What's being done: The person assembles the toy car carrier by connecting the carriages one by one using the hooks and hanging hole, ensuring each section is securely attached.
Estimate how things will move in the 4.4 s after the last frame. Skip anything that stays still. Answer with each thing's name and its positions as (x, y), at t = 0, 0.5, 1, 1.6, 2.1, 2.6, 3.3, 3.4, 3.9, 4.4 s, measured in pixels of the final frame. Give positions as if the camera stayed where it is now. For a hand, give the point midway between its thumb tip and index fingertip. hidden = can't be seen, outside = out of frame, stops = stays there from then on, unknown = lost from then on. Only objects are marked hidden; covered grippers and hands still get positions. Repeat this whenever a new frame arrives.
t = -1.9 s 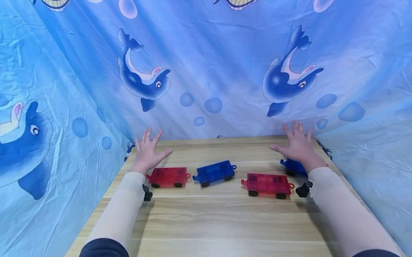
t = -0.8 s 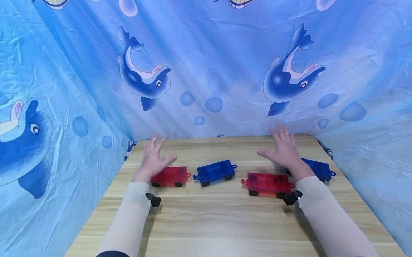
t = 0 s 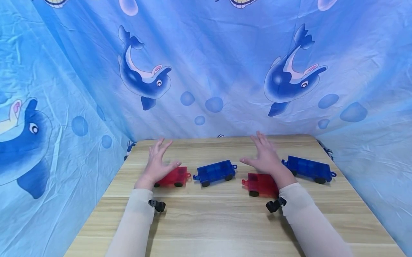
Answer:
left hand: (172, 152) (174, 158) (176, 165) (178, 173) (177, 178) (176, 177) (175, 176) stops
right hand: (243, 148) (230, 154) unknown

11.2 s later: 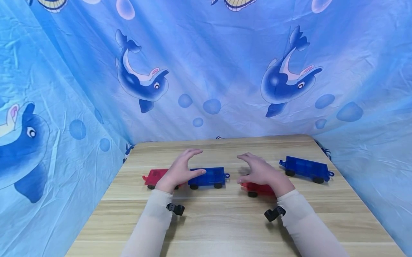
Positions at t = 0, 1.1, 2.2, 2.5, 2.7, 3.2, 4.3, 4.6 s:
red toy carriage: (265, 188) (265, 188) (260, 178) (257, 175) (257, 175) (255, 175) (248, 176) (248, 176)
left hand: (201, 162) (216, 171) (218, 177) (218, 177) stops
right hand: (234, 169) (247, 181) (245, 179) (241, 176) (241, 176) (239, 176) (232, 176) (232, 176)

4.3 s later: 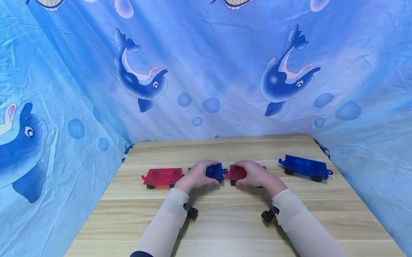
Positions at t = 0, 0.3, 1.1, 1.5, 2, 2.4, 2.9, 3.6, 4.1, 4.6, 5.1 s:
blue toy carriage: (207, 173) (207, 173) (206, 174) (205, 175) (199, 174) (195, 174) (193, 174) stops
red toy carriage: (247, 175) (247, 175) (247, 175) (246, 175) (240, 175) (236, 175) stops
left hand: (216, 173) (216, 173) (215, 175) (213, 175) (206, 175) (202, 176) (200, 176) (200, 176) (203, 173) (210, 169) (220, 165)
right hand: (231, 175) (231, 175) (231, 175) (231, 174) (234, 175) (234, 175) (234, 175) (234, 175) (234, 174) (240, 165) (251, 159)

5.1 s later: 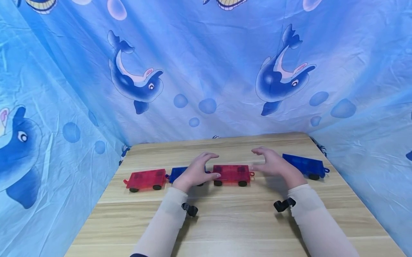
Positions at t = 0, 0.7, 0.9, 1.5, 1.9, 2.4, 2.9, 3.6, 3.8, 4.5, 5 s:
red toy carriage: (231, 174) (231, 174) (231, 174) (231, 174) (232, 175) (232, 174) (231, 174) (231, 171) (230, 171) (226, 169) (222, 168)
blue toy carriage: (304, 166) (304, 166) (304, 166) (304, 166) (303, 165) (301, 165) (297, 165) (290, 167) (287, 167) (275, 167) (268, 168)
left hand: (217, 166) (234, 167) (236, 169) (239, 175) (238, 176) (238, 176) (236, 176) (236, 173) (236, 172) (230, 169) (227, 168)
right hand: (248, 159) (263, 155) (267, 155) (278, 159) (281, 161) (283, 163) (280, 164) (272, 167) (271, 167) (258, 168) (249, 168)

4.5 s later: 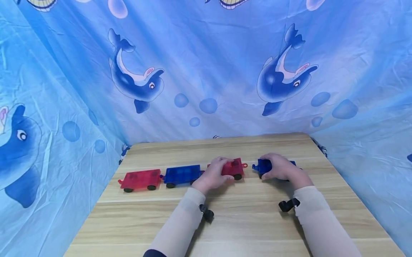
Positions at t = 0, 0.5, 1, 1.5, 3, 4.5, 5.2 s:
blue toy carriage: (276, 168) (269, 169) (265, 170) (262, 170) stops
left hand: (230, 170) (227, 169) (226, 169) (225, 170) (225, 170) (223, 171) (221, 170)
right hand: (259, 168) (250, 169) (246, 169) (243, 170) (242, 170) (243, 170) (245, 168)

